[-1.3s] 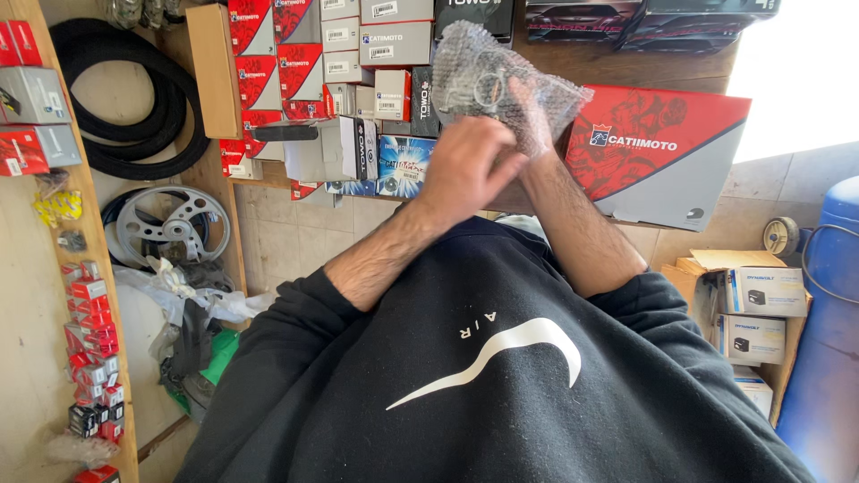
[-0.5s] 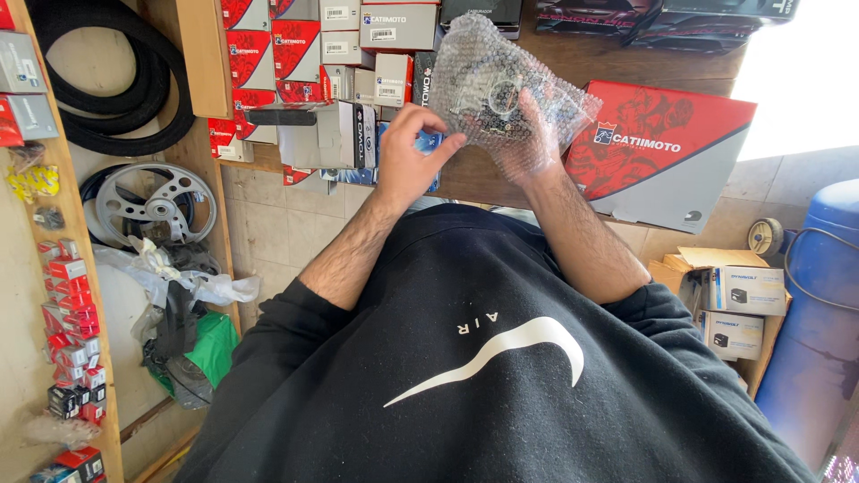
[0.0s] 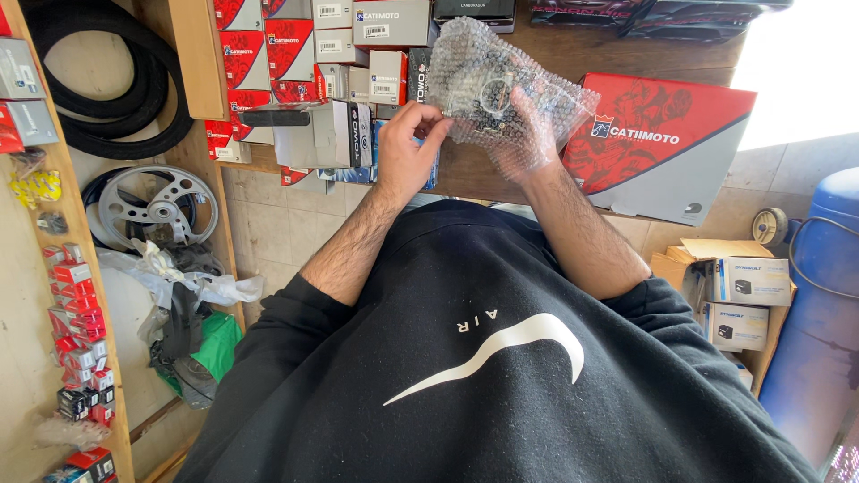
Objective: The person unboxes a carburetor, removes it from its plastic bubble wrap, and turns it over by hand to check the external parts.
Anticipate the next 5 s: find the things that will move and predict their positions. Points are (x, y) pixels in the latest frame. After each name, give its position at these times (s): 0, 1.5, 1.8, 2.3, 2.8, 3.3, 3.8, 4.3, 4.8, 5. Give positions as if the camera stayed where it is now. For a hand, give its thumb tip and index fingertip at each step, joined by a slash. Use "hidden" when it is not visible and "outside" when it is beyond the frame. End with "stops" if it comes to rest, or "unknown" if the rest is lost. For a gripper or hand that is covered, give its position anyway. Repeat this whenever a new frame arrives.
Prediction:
bubble-wrapped carburetor: (491, 94) (476, 139) (470, 136) (461, 163) (434, 154) (374, 166) (315, 198) (300, 152) (316, 130) (324, 133)
left hand: (449, 120)/(441, 128) (440, 126)/(455, 129) (398, 130)/(460, 107) (417, 128)/(462, 125) (381, 149)/(404, 146) (329, 194)/(326, 172) (263, 169)/(273, 171) (313, 145)/(296, 101) (296, 148)/(294, 100) (296, 147)/(294, 107)
right hand: (514, 89)/(486, 77) (511, 101)/(520, 119) (516, 71)/(531, 95) (453, 176)/(465, 94) (436, 169)/(459, 118) (362, 196)/(394, 129) (307, 242)/(324, 147) (307, 185)/(283, 118) (315, 160)/(312, 101) (319, 160)/(325, 111)

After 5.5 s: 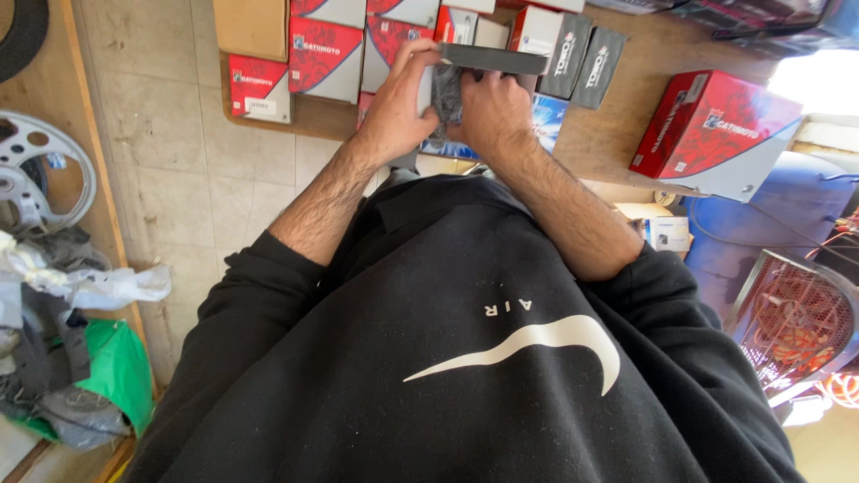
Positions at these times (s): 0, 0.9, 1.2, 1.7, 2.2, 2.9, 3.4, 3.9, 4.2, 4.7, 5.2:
bubble-wrapped carburetor: (448, 97) (446, 125) (470, 120) (474, 103) (474, 103) hidden hidden hidden hidden hidden hidden
black and white TOWO carburetor box: (472, 89) (477, 102) (477, 103) (478, 97) (476, 99) (474, 101) (472, 106) (470, 104) (493, 107) (556, 147) (578, 248)
left hand: (430, 113)/(441, 61) (436, 133)/(457, 81) (422, 125)/(456, 83) (419, 97)/(445, 75) (452, 95)/(434, 56) (449, 146)/(451, 127) (455, 142)/(453, 135) (450, 126)/(407, 84) (474, 149)/(449, 93) (477, 151)/(488, 112) (476, 185)/(544, 173)
right hand: (447, 129)/(473, 90) (460, 147)/(458, 147) (458, 136)/(448, 133) (466, 137)/(459, 123) (493, 129)/(487, 104) (496, 138)/(500, 133) (497, 136)/(495, 139) (492, 156)/(471, 82) (497, 158)/(514, 97) (582, 258)/(622, 158) (605, 322)/(693, 257)

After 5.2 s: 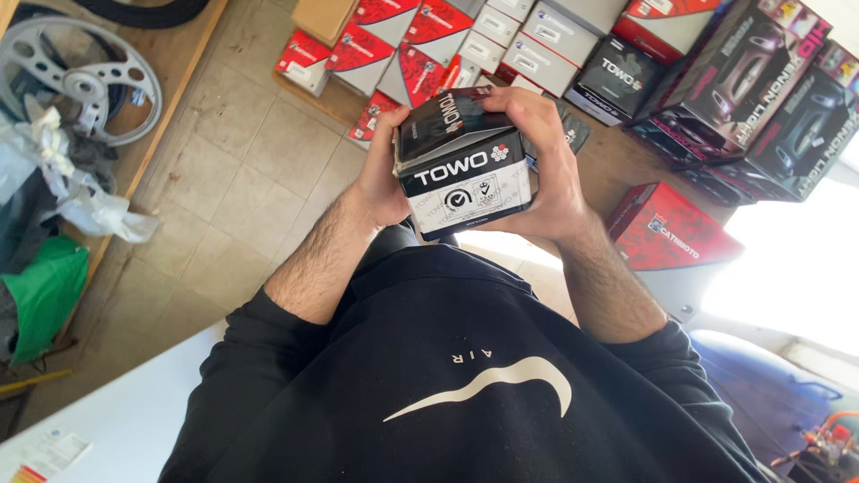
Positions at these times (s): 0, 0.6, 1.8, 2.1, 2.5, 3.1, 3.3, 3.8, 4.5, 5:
black and white TOWO carburetor box: (463, 164) (349, 147) (145, 63) (136, 24) outside outside outside outside outside outside
left hand: (409, 105)/(469, 129) (244, 171)/(288, 124) outside outside outside outside outside outside outside outside
right hand: (461, 226)/(511, 108) (310, 229)/(301, 81) outside outside outside outside outside outside outside outside

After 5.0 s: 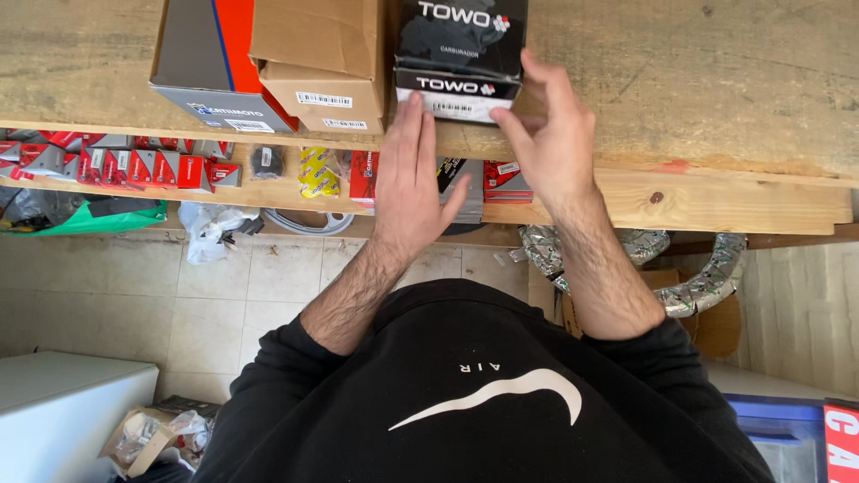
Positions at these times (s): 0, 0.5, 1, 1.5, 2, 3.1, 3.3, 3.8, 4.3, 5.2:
black and white TOWO carburetor box: (459, 54) (450, 28) (439, 31) (439, 31) hidden hidden hidden hidden hidden hidden
left hand: (471, 170)/(430, 113) (488, 155)/(432, 76) (453, 267)/(453, 261) (361, 280)/(341, 280) (354, 359)/(344, 344) outside outside outside outside outside
right hand: (496, 113)/(522, 62) (485, 71)/(510, 13) (477, 247)/(482, 243) (450, 355)/(438, 384) outside outside outside outside outside outside

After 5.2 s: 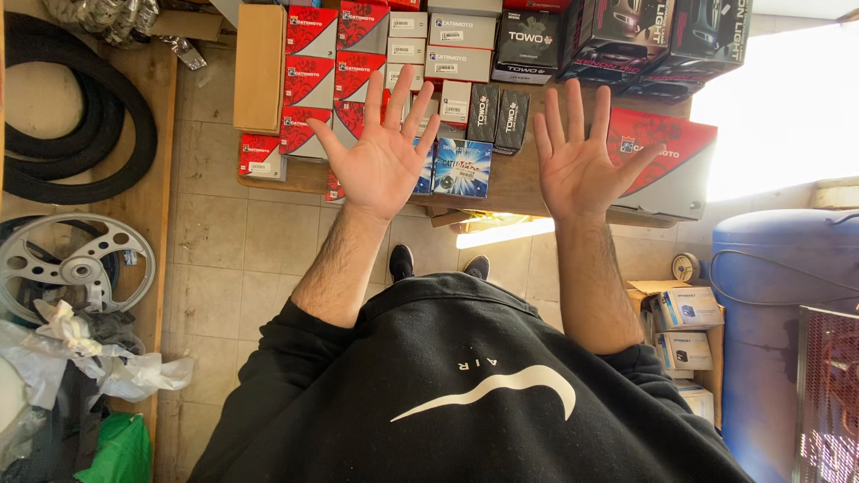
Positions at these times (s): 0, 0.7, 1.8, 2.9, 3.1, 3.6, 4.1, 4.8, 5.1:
black and white TOWO carburetor box: (526, 47) (526, 47) (526, 47) (526, 47) (526, 47) (523, 48) (532, 50) (498, 168) (492, 183)
left hand: (307, 121)/(376, 71) (439, 229)/(434, 239) (432, 143)/(430, 73) (430, 257)/(418, 256) (433, 223)/(430, 224) (429, 174)/(435, 163) (464, 116)/(461, 94) (475, 177)/(460, 159) (466, 212)/(460, 170)
right hand: (665, 149)/(605, 88) (509, 290)/(515, 274) (499, 158)/(536, 96) (520, 188)/(530, 178) (507, 107)/(535, 84) (495, 82)/(539, 55) (497, 90)/(553, 78) (516, 185)/(532, 152) (513, 192)/(511, 160)

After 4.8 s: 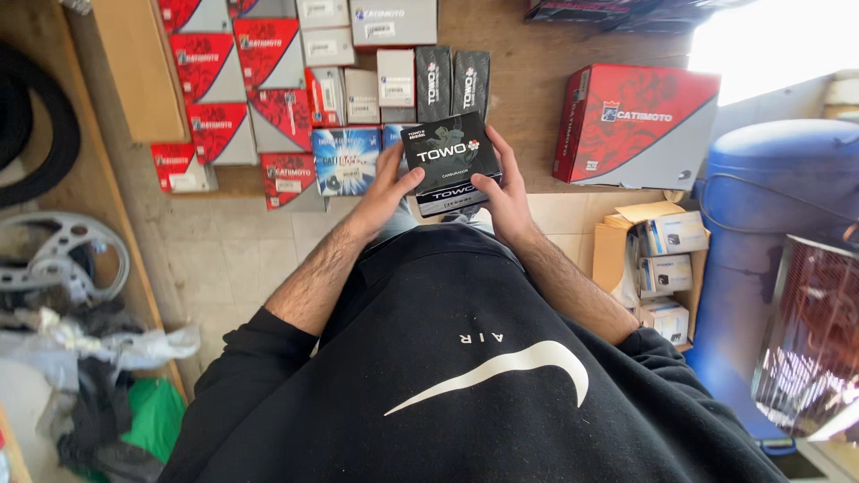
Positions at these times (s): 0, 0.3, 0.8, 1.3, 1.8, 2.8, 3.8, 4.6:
black and white TOWO carburetor box: (451, 161) (444, 191) (433, 208) (402, 191) (391, 202) (364, 206) (353, 165) (352, 160)
left hand: (425, 173)/(409, 140) (418, 222)/(406, 171) (394, 209)/(385, 182) (320, 131)/(366, 138) (391, 192)/(367, 162) (316, 172)/(323, 176) (328, 132)/(326, 138) (366, 191)/(323, 110)
right hand: (475, 173)/(492, 128) (471, 188)/(467, 146) (460, 189)/(452, 151) (443, 206)/(451, 132) (411, 211)/(422, 142) (431, 195)/(424, 162) (407, 173)/(414, 141) (366, 188)/(357, 148)

